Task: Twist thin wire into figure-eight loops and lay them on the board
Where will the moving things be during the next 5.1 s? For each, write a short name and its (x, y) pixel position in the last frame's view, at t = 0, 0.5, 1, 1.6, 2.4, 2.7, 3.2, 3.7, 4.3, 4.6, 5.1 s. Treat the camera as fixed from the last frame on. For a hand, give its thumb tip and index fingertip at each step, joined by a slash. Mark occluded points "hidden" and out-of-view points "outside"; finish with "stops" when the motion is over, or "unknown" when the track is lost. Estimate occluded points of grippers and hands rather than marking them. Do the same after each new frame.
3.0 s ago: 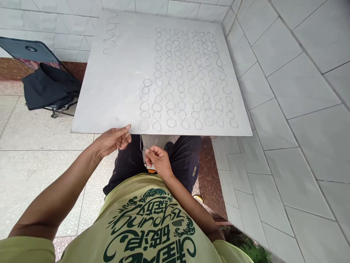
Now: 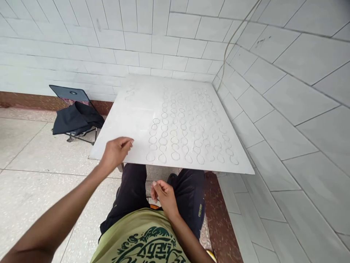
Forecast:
thin bent wire piece: (132, 142) (125, 102) (126, 101) stops
left hand: (132, 143)/(134, 143) (124, 106)/(125, 109) unknown
right hand: (154, 182)/(153, 191) (172, 185)/(170, 194) (166, 182)/(164, 192) (164, 189)/(164, 198) (161, 201)/(162, 209) (162, 203)/(162, 209) (162, 205)/(162, 211) (159, 206)/(159, 211) (157, 205)/(156, 211) (160, 203)/(159, 211) (162, 194)/(162, 204)

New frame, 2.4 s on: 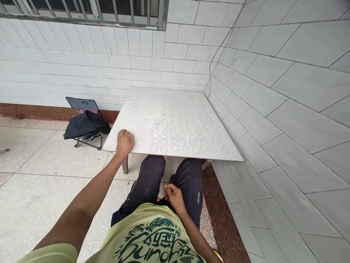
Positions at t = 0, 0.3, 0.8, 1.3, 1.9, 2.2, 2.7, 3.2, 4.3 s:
thin figure-eight wire: (157, 124) (157, 124) (157, 124) (157, 124) (157, 124) (157, 124) (158, 120) (150, 119) (156, 150)
small white tool with orange tip: hidden hidden hidden hidden hidden hidden hidden (162, 188) (164, 173)
left hand: (132, 135)/(131, 133) (132, 136)/(132, 134) (132, 137)/(133, 135) (132, 137)/(132, 134) (132, 136)/(133, 134) (136, 133)/(134, 130) (157, 120)/(159, 119) (149, 116)/(150, 116) (157, 145)/(156, 143)
right hand: (165, 185)/(165, 194) (165, 186)/(165, 194) (165, 189)/(166, 196) (163, 189)/(163, 196) (161, 188)/(161, 196) (164, 188)/(163, 197) (165, 182)/(165, 191) (165, 182)/(166, 191) (159, 152)/(158, 157)

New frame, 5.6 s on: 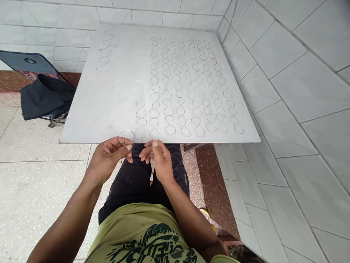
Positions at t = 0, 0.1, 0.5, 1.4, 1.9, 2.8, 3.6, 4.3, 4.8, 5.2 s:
thin figure-eight wire: (131, 144) (132, 144) (133, 144) (134, 145) (133, 145) (136, 146) (135, 149) (130, 152) (136, 149) (133, 148)
right hand: (155, 141)/(147, 147) (154, 143)/(147, 148) (145, 150)/(145, 152) (146, 151)/(145, 155) (146, 151)/(146, 153) (151, 152)/(147, 157) (150, 155)/(144, 160) (145, 158)/(140, 163) (149, 156)/(143, 160) (147, 156)/(141, 161)

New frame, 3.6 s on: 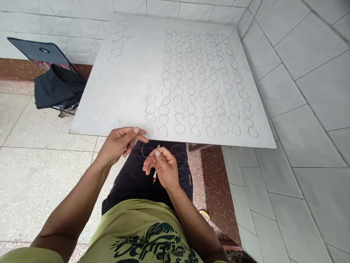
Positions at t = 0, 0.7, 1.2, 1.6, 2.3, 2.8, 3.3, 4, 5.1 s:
left hand: (140, 129)/(146, 134) (140, 126)/(136, 138) (139, 136)/(142, 135) (134, 134)/(140, 132) (144, 147)/(146, 148) (145, 149)/(146, 146) (142, 147)/(142, 145) (145, 147)/(145, 145) (145, 149)/(145, 145)
right hand: (158, 151)/(152, 157) (153, 154)/(147, 159) (157, 152)/(151, 156) (155, 152)/(148, 156) (153, 152)/(148, 154) (151, 153)/(151, 154) (155, 152)/(155, 152) (148, 159)/(151, 150) (155, 152)/(150, 153)

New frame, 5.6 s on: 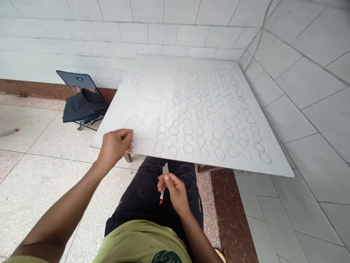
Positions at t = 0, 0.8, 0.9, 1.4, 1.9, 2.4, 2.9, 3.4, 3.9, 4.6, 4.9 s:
thin figure-eight wire: (134, 129) (130, 91) stops
thin figure-eight wire: (162, 126) (162, 126) (162, 126) (162, 126) (162, 126) (162, 126) (162, 126) (163, 123) (157, 121) (159, 152) (159, 162)
small white tool with orange tip: (164, 186) (161, 193) (161, 194) (161, 195) (160, 195) (161, 196) (162, 196) (162, 196) (162, 195) (170, 192) (169, 193)
left hand: (135, 135)/(135, 135) (130, 94)/(126, 95) (128, 93)/(125, 94) (138, 107)/(134, 99) (134, 105)/(132, 97) (142, 119)/(141, 113) (166, 118)/(163, 116) (165, 116)/(164, 116) (158, 115)/(159, 116) (155, 139)/(153, 140) (161, 152)/(160, 152)
right hand: (166, 176)/(159, 180) (163, 180)/(159, 188) (163, 180)/(159, 187) (161, 180)/(158, 188) (160, 181)/(157, 188) (159, 180)/(157, 188) (158, 182)/(157, 188) (159, 182)/(157, 188) (159, 183)/(157, 188) (176, 168)/(170, 169) (164, 167)/(162, 171)

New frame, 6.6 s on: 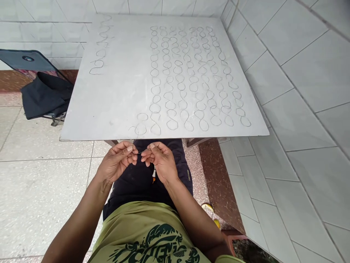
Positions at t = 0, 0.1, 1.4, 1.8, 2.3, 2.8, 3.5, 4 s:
thin figure-eight wire: (136, 143) (136, 143) (137, 144) (137, 149) stops
left hand: (133, 149)/(134, 150) (134, 149)/(135, 150) (136, 152)/(137, 154) (138, 153)/(140, 151) (132, 146)/(134, 150) (130, 144)/(131, 146) (127, 147)/(134, 149) (137, 157)/(136, 155)
right hand: (151, 144)/(149, 149) (151, 144)/(150, 149) (138, 160)/(138, 159) (139, 161)/(137, 163) (138, 164)/(135, 166) (140, 166)/(138, 169) (140, 167)/(138, 171) (135, 170)/(135, 170)

